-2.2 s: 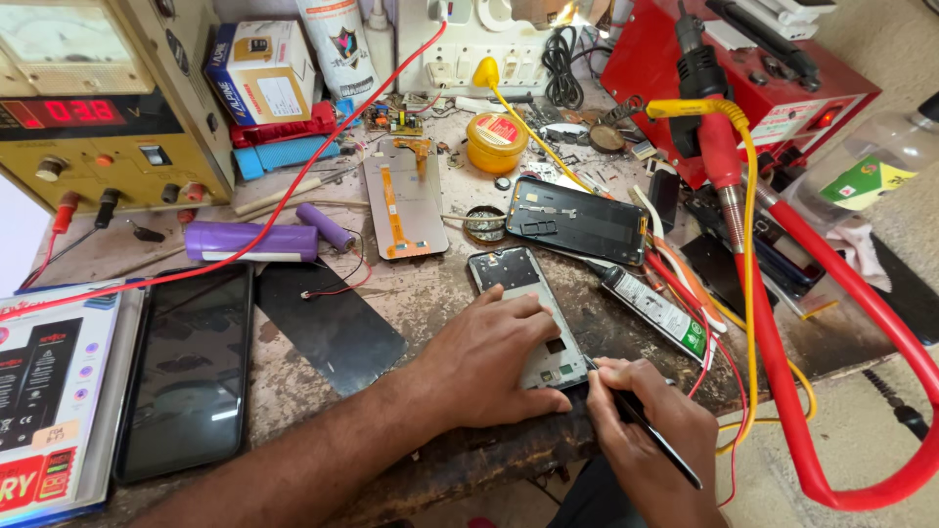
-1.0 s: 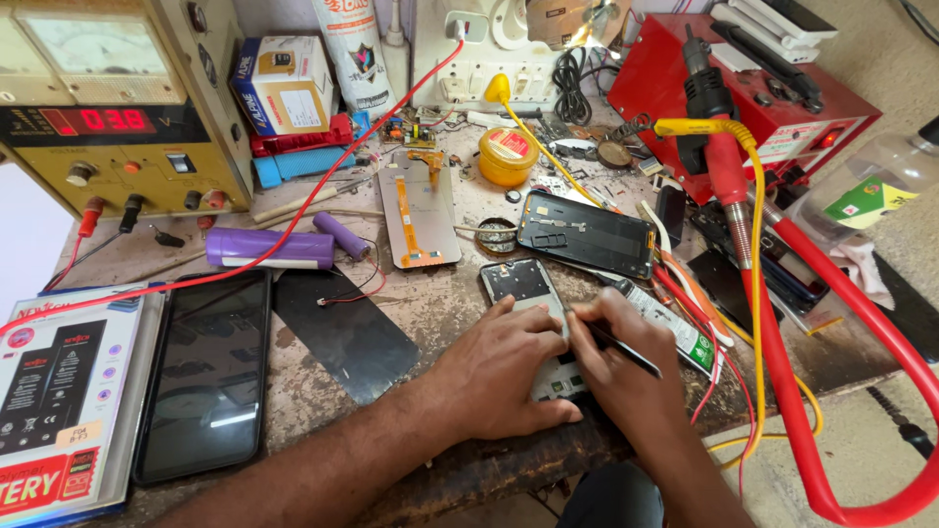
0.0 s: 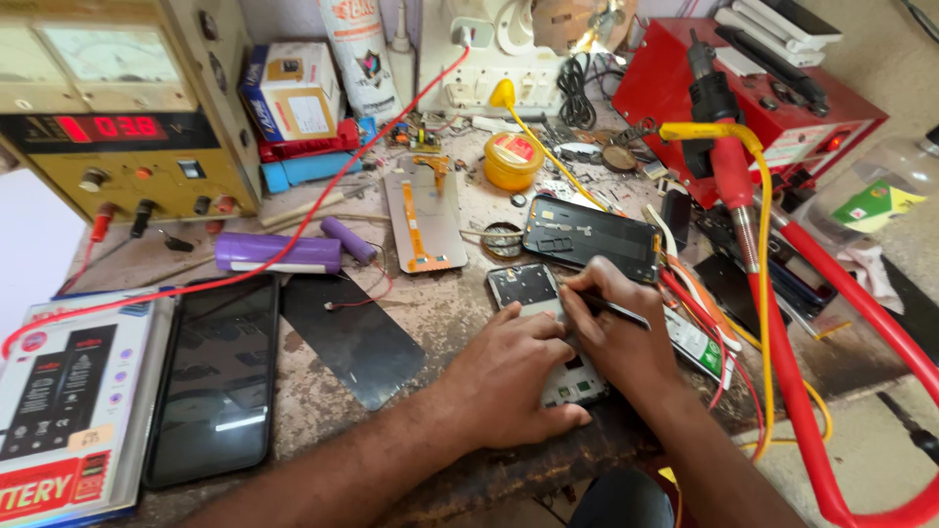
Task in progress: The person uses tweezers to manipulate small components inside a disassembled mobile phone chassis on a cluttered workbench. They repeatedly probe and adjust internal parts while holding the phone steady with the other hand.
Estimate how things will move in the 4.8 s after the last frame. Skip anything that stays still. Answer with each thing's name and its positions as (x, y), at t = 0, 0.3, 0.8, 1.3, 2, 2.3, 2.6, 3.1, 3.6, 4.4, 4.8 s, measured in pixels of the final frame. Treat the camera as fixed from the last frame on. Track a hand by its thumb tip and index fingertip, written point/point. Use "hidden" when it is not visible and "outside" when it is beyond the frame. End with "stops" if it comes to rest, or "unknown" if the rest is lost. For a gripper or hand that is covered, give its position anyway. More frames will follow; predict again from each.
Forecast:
black tweezers: (605, 305) (587, 283) (592, 281) (587, 280) (585, 279) (584, 279) (586, 282) (586, 284) (592, 280) stops
right hand: (563, 286)/(576, 286) (551, 271)/(563, 268) (551, 270)/(564, 268) (541, 271)/(551, 266) (535, 273)/(546, 268) (542, 269)/(551, 266) (536, 274)/(547, 270) (542, 271)/(551, 266) (543, 272)/(550, 272) (549, 268)/(557, 269) (546, 269)/(555, 266)

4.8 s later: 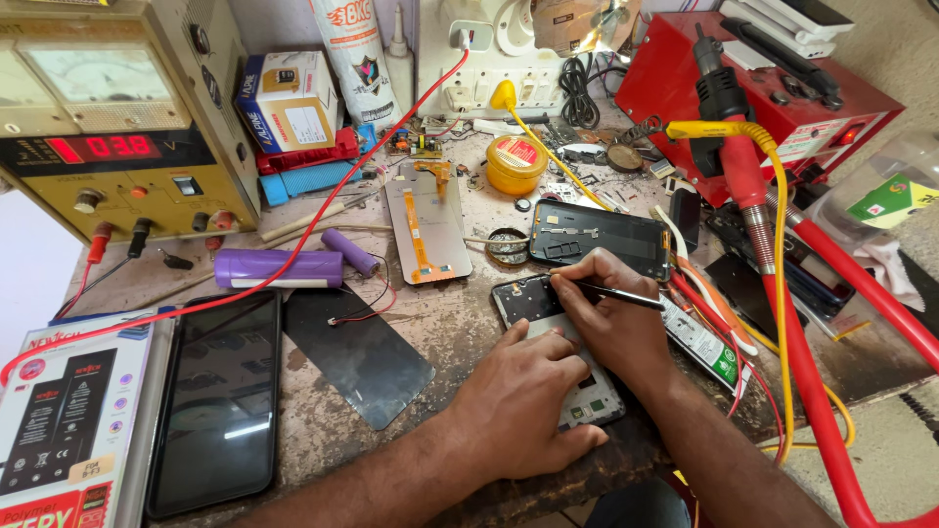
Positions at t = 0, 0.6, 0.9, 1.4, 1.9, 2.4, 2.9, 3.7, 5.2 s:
black tweezers: (605, 292) (598, 301) (601, 301) (600, 288) (608, 300) (630, 291) (693, 327) (674, 335) (671, 368)
left hand: (596, 445)/(573, 388) (595, 441)/(575, 381) (595, 442)/(580, 380) (593, 444)/(575, 386) (596, 443)/(578, 385) (607, 400)/(585, 353) (556, 330)/(535, 328) (580, 405)/(544, 314) (580, 412)/(546, 321)
right hand: (554, 280)/(562, 276) (556, 282)/(563, 278) (560, 282)/(572, 284) (559, 279)/(566, 280) (563, 280)/(571, 279) (578, 285)/(586, 277) (644, 314)/(634, 313) (622, 362)/(624, 341) (630, 387)/(637, 368)

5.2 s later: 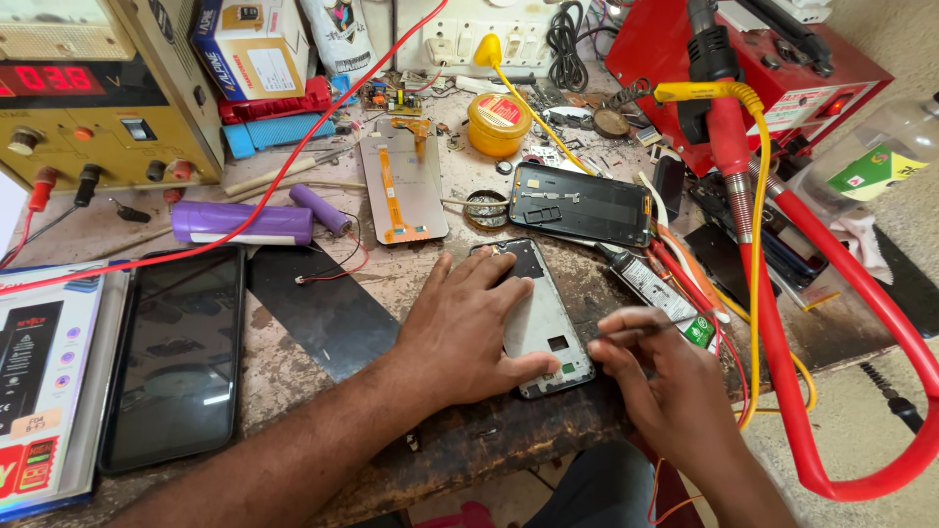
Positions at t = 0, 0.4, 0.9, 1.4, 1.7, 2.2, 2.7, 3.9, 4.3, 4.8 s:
black tweezers: (646, 330) (619, 311) (595, 255) (573, 218) (576, 221) (592, 243) (659, 337) (652, 333) (604, 257) (584, 285)
right hand: (604, 349)/(612, 330) (588, 323)/(597, 308) (564, 272)/(571, 257) (549, 236)/(550, 222) (549, 241)/(554, 228) (561, 263)/(568, 249) (616, 372)/(617, 347) (603, 353)/(621, 328) (566, 277)/(578, 259) (560, 314)/(557, 284)

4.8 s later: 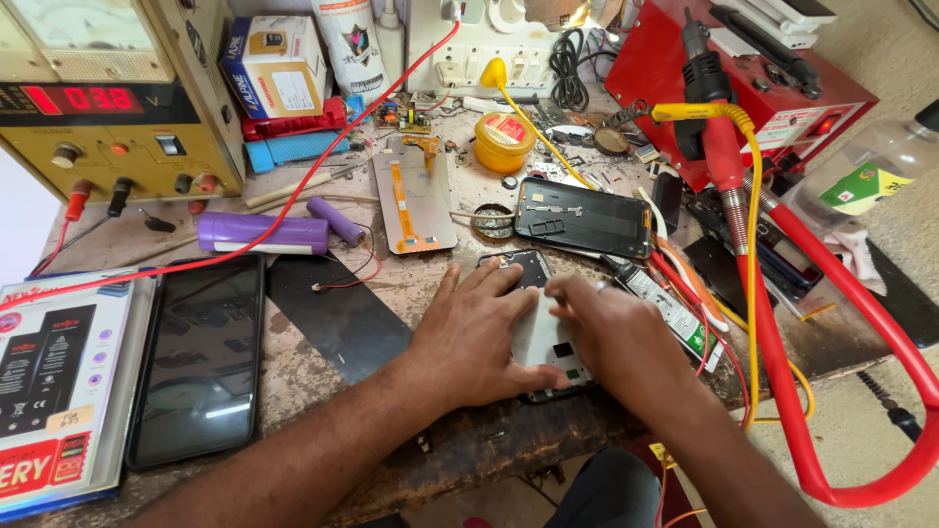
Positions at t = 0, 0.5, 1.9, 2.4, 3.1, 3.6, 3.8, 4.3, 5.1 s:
silver and black phone chassis: (533, 324) (540, 325) (506, 332) (504, 326) stops
black tweezers: (584, 292) (554, 246) (690, 387) (677, 374) (678, 368) (650, 386) (649, 382) (630, 395) (627, 380)
left hand: (559, 391)/(530, 290) (563, 389)/(528, 290) (578, 411)/(556, 298) (554, 360)/(542, 297) (550, 359)/(538, 300) stops
right hand: (561, 319)/(558, 291) (545, 262)/(540, 239) (632, 369)/(640, 352) (619, 360)/(628, 353) (612, 350)/(626, 345) (596, 355)/(611, 349) (593, 352)/(608, 347) (586, 352)/(602, 352) (583, 337)/(603, 343)

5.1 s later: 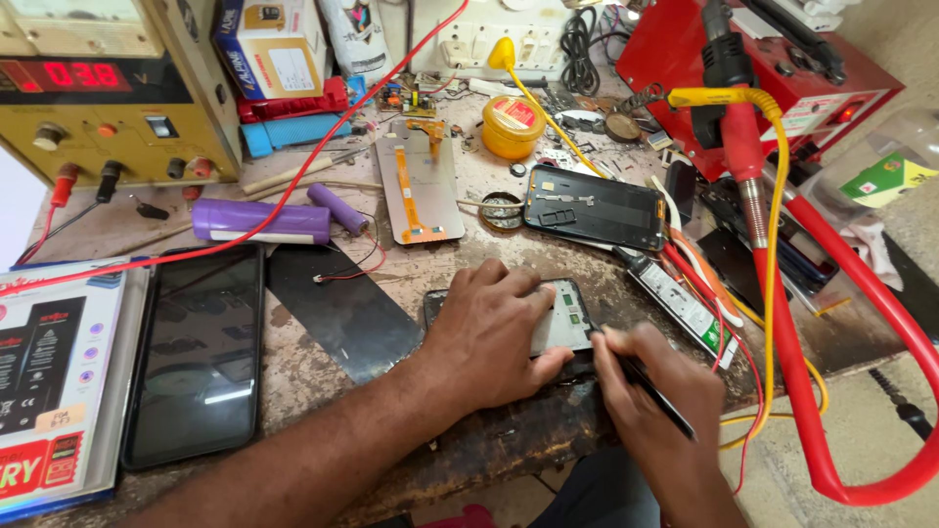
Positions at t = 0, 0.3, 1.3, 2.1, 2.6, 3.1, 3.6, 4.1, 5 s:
silver and black phone chassis: (509, 323) (511, 324) (509, 322) (511, 322) (524, 321) (529, 349) stops
black tweezers: (643, 381) (632, 334) (618, 343) (614, 340) (643, 342) (633, 275) (570, 281) stops
left hand: (561, 359)/(542, 296) (562, 360)/(547, 297) (564, 359)/(549, 297) (561, 356)/(535, 273) (566, 367)/(541, 261) (520, 297)/(519, 268) (527, 299)/(537, 276) (525, 298)/(534, 274) (530, 299)/(540, 279)
right hand: (596, 336)/(617, 342) (589, 307)/(606, 310) (584, 308)/(595, 307) (580, 313)/(585, 295) (616, 304)/(619, 270) (611, 275)/(636, 200) (558, 274)/(550, 253) (556, 272)/(551, 254) (557, 274)/(543, 256)

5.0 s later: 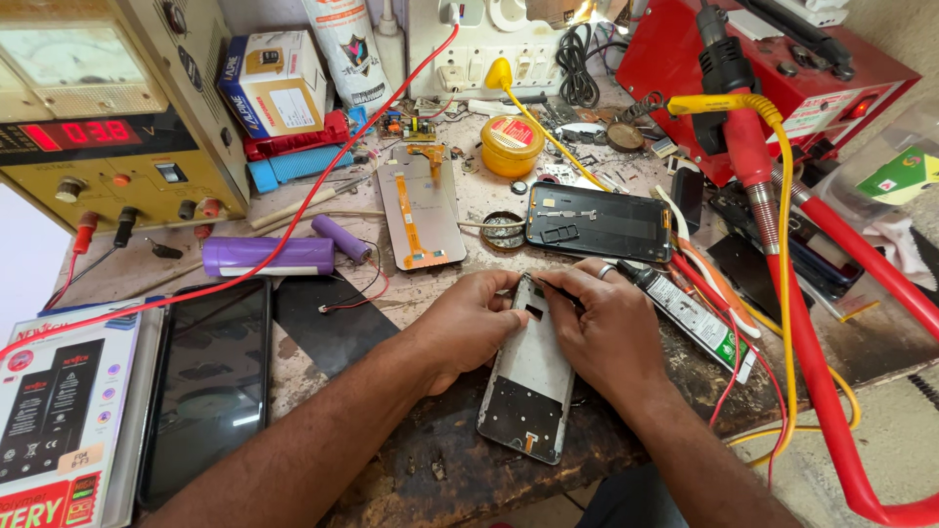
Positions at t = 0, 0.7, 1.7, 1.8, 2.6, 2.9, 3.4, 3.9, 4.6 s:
black tweezers: (566, 296) (563, 297) (567, 300) (567, 301) (569, 299) (569, 295) (528, 261) hidden hidden
left hand: (530, 318)/(539, 296) (531, 319)/(542, 298) (530, 341)/(549, 300) stops
right hand: (554, 292)/(539, 274) (546, 296)/(536, 280) (548, 292)/(541, 276) (552, 292)/(542, 275) (549, 293)/(541, 277) (551, 289)/(546, 271) (544, 271)/(547, 271) (544, 268)/(551, 265) (554, 261)/(556, 262)

